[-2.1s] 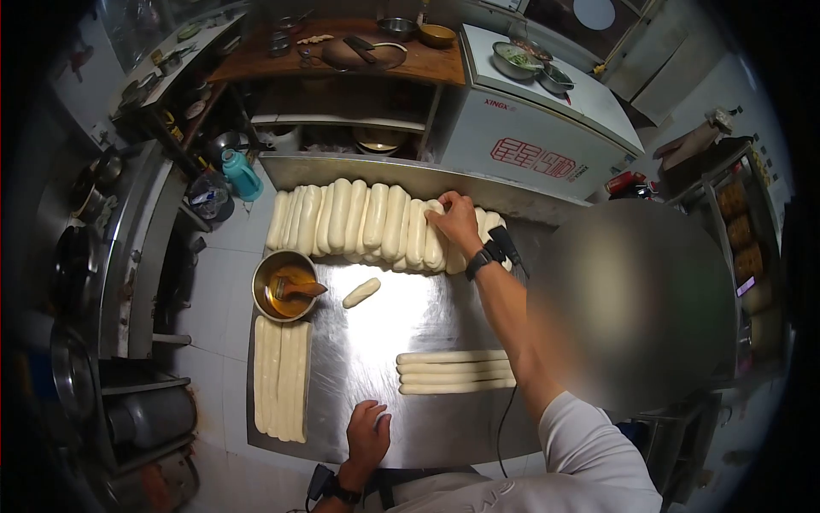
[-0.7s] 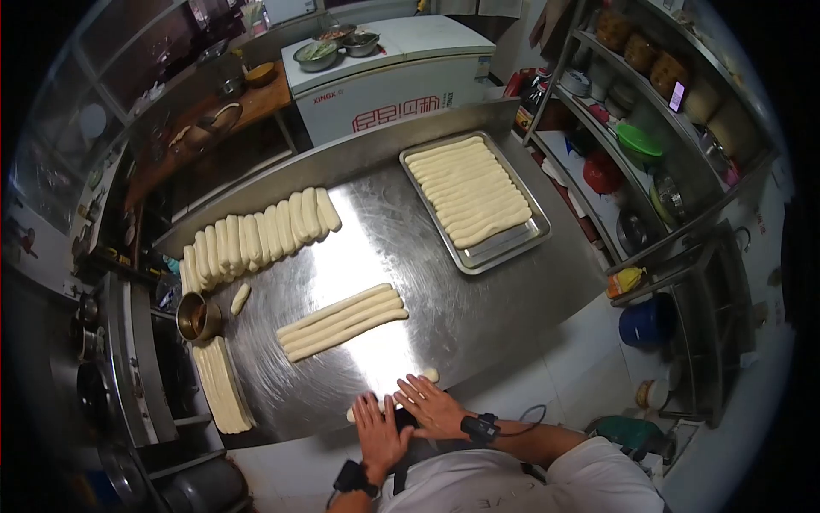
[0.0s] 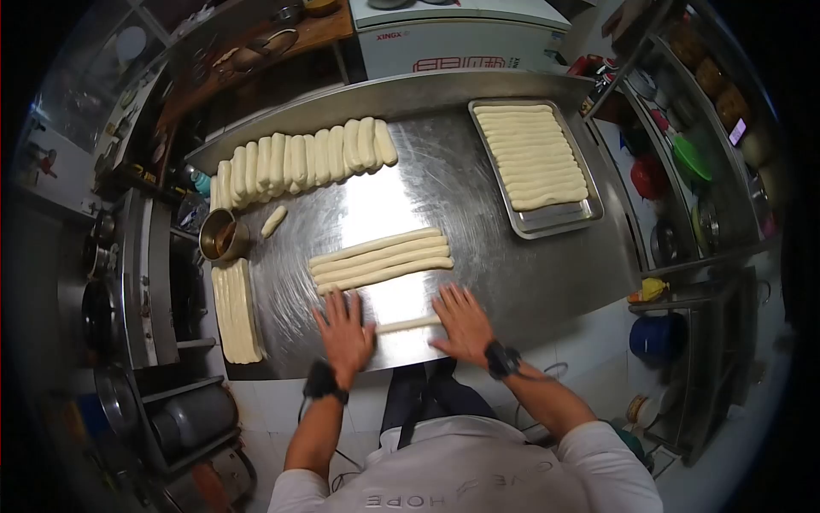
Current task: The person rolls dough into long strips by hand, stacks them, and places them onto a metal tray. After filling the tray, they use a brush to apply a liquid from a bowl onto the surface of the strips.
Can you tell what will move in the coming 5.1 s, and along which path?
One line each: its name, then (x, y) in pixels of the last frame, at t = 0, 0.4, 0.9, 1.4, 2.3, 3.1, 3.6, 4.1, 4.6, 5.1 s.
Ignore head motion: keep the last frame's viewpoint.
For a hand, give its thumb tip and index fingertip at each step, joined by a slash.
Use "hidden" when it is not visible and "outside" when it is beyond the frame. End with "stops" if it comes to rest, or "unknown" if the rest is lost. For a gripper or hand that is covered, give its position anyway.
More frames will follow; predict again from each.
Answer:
single dough strip: (405, 324) (396, 316) (383, 285) (389, 287) (386, 287) (558, 300) (581, 292) (575, 289) stops
bunch of long dough strips: (381, 260) (381, 260) (381, 260) (382, 265) (381, 267) (554, 281) (574, 275) (567, 273) stops
left hand: (368, 320)/(343, 291) (343, 309)/(313, 285) (329, 306)/(322, 297) (324, 298)/(311, 287) (322, 263)/(320, 265) (509, 273)/(505, 270) (561, 290)/(543, 259) (585, 295)/(575, 251) (558, 306)/(541, 262) (544, 305)/(534, 267)
right hand: (433, 342)/(438, 300) (444, 325)/(441, 288) (442, 280)/(443, 265) (450, 263)/(458, 251) (429, 231)/(442, 233) (594, 257)/(599, 252) (602, 288)/(607, 248) (586, 292)/(581, 250) (590, 289)/(586, 252) (601, 277)/(596, 242)

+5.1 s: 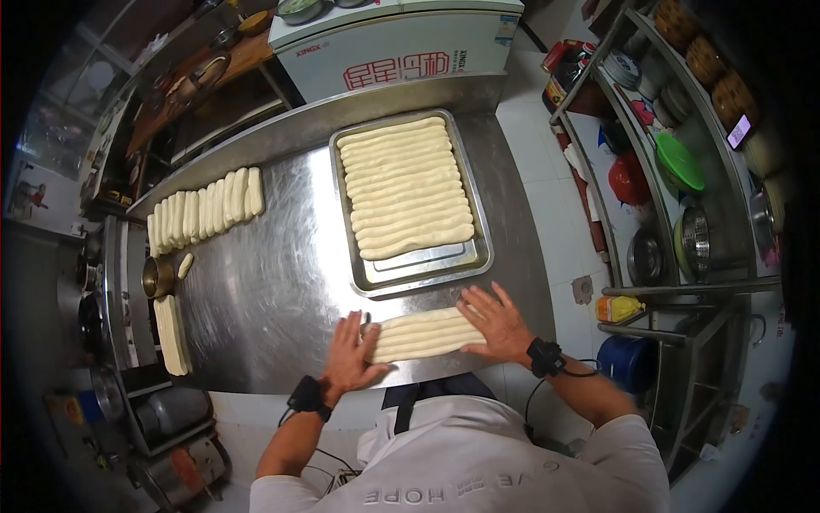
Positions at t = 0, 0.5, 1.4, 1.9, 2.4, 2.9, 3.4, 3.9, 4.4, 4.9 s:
single dough strip: (428, 350) (438, 349) (438, 349) (438, 349) (438, 349) (441, 350) (432, 320) (417, 275) (425, 270) (425, 270)
bunch of long dough strips: (424, 333) (435, 332) (435, 332) (435, 332) (435, 332) (437, 331) (430, 298) (413, 259) (415, 254) (417, 249)
left hand: (389, 365)/(380, 325) (431, 243)/(407, 202) (416, 222)/(403, 185) (417, 225)/(403, 188) (351, 336)/(347, 326) (370, 331)/(366, 332) (369, 284)/(360, 284) (376, 265)/(367, 247) (406, 250)/(380, 213) unknown
right hand: (465, 344)/(461, 302) (419, 253)/(411, 207) (420, 225)/(409, 189) (440, 224)/(416, 195) (500, 299)/(506, 287) (481, 322)/(497, 309) (469, 274)/(487, 262) (452, 240)/(462, 225) (427, 238)/(435, 229) (430, 239)/(438, 224)

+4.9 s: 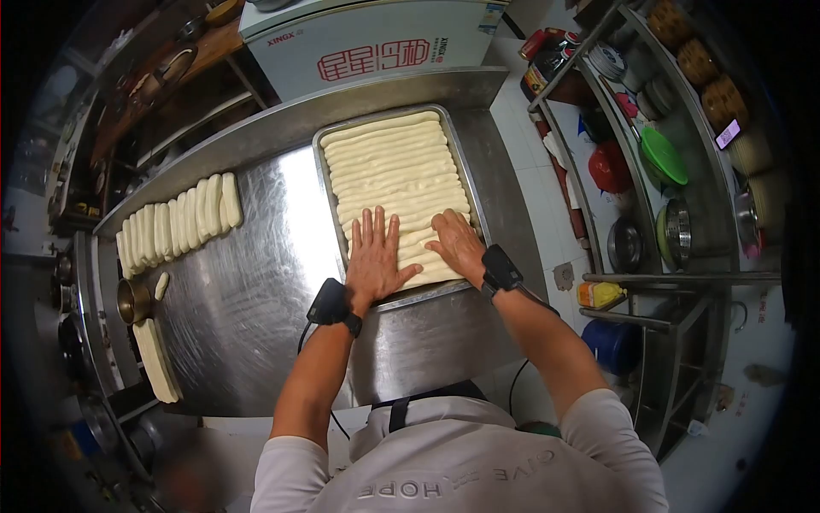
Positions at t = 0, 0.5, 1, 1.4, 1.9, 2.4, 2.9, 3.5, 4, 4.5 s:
bunch of long dough strips: (418, 260) (419, 262) (423, 261) (425, 257) (428, 259) (425, 263) (414, 280) (414, 280) (414, 280) (428, 304)
metal tray of dough strips: (401, 204) (401, 204) (401, 204) (401, 204) (401, 204) (401, 204) (401, 204) (401, 204) (407, 231) (405, 229)
right hand: (429, 247)/(437, 231) (441, 273)/(442, 253) (458, 260)/(456, 237) (461, 273)/(460, 248) (473, 264)/(474, 245) (474, 267)/(477, 257) (427, 240)/(424, 212) unknown

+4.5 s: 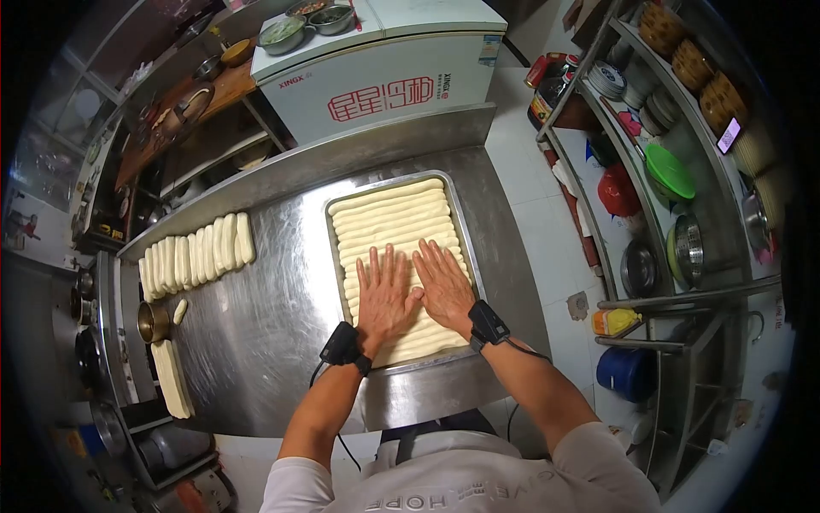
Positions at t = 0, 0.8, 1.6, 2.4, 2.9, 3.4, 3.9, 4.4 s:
bunch of long dough strips: (416, 339) (411, 375) stops
metal tray of dough strips: (402, 268) (409, 307) stops
left hand: (421, 289)/(400, 254) (415, 287)/(394, 254) (416, 264)/(403, 232) (387, 257)/(370, 236) (384, 255)/(365, 232) (404, 265)/(399, 235) (398, 272)/(387, 240) (373, 366)/(387, 333)
right hand: (417, 288)/(419, 255) (417, 287)/(423, 254) (412, 274)/(412, 232) (419, 267)/(430, 231) (417, 266)/(425, 231) (405, 269)/(410, 235) (409, 279)/(416, 243) (399, 374)/(391, 335)

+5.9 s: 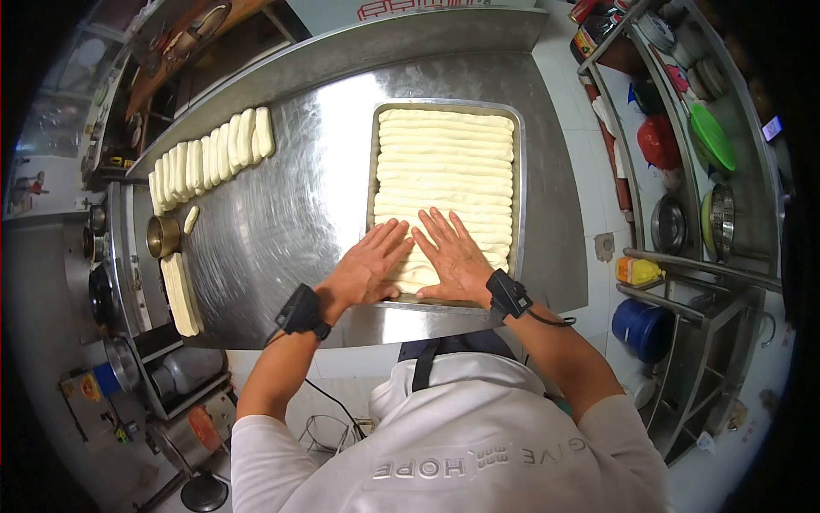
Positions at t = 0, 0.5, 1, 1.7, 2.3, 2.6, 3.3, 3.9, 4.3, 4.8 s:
left hand: (391, 291)/(412, 238) (375, 286)/(403, 249) (458, 290)/(455, 233) (461, 264)/(446, 211) (456, 185)/(434, 141) (454, 162)/(437, 122) (305, 262)/(295, 246) (161, 256)/(168, 253) (164, 248)/(168, 249) (156, 249)/(161, 256)
right hand: (418, 286)/(415, 228) (458, 270)/(464, 218) (442, 267)/(455, 223) (449, 253)/(449, 214) (455, 186)/(462, 145) (452, 162)/(457, 123) (449, 187)/(459, 151) (395, 317)/(402, 297) (343, 352)/(352, 337) (338, 359)/(340, 347)

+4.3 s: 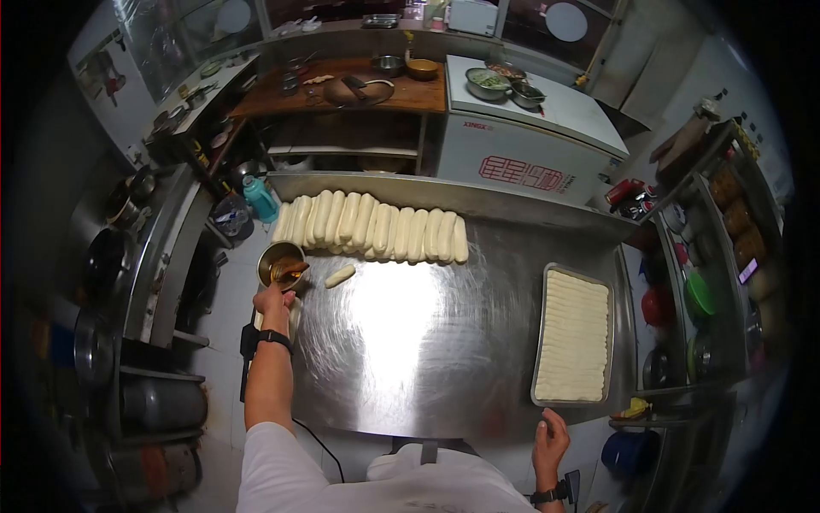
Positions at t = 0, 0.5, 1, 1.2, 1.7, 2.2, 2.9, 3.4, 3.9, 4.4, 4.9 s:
round metal oil bowl: (283, 267) (279, 268) (428, 333) (473, 341) (486, 339) (501, 327) (512, 316) (513, 314) (512, 304) (504, 295) (504, 295)
wooden-handled pastry brush: (291, 269) (297, 275) (470, 353) (519, 361) (535, 356) (544, 338) (533, 315) (536, 310) (562, 317) (598, 299) (628, 286)
left hand: (275, 282)/(278, 286) (270, 278)/(270, 289) (411, 348)/(409, 354) (458, 357)/(455, 362) (475, 356)/(473, 358) (491, 345)/(487, 343) (502, 332)/(500, 340) (504, 331)/(501, 338) (501, 320)/(500, 327) (493, 315)/(491, 320) (544, 362)/(534, 360)
right hand: (543, 422)/(544, 413) (540, 427)/(542, 418) (557, 404)/(556, 402) (567, 413)/(561, 419) (573, 401)/(565, 406) (580, 402)/(574, 409) (526, 321)/(532, 313) (531, 303)/(526, 307) (557, 310)/(550, 313) (588, 296)/(582, 299) (619, 285)/(617, 286)

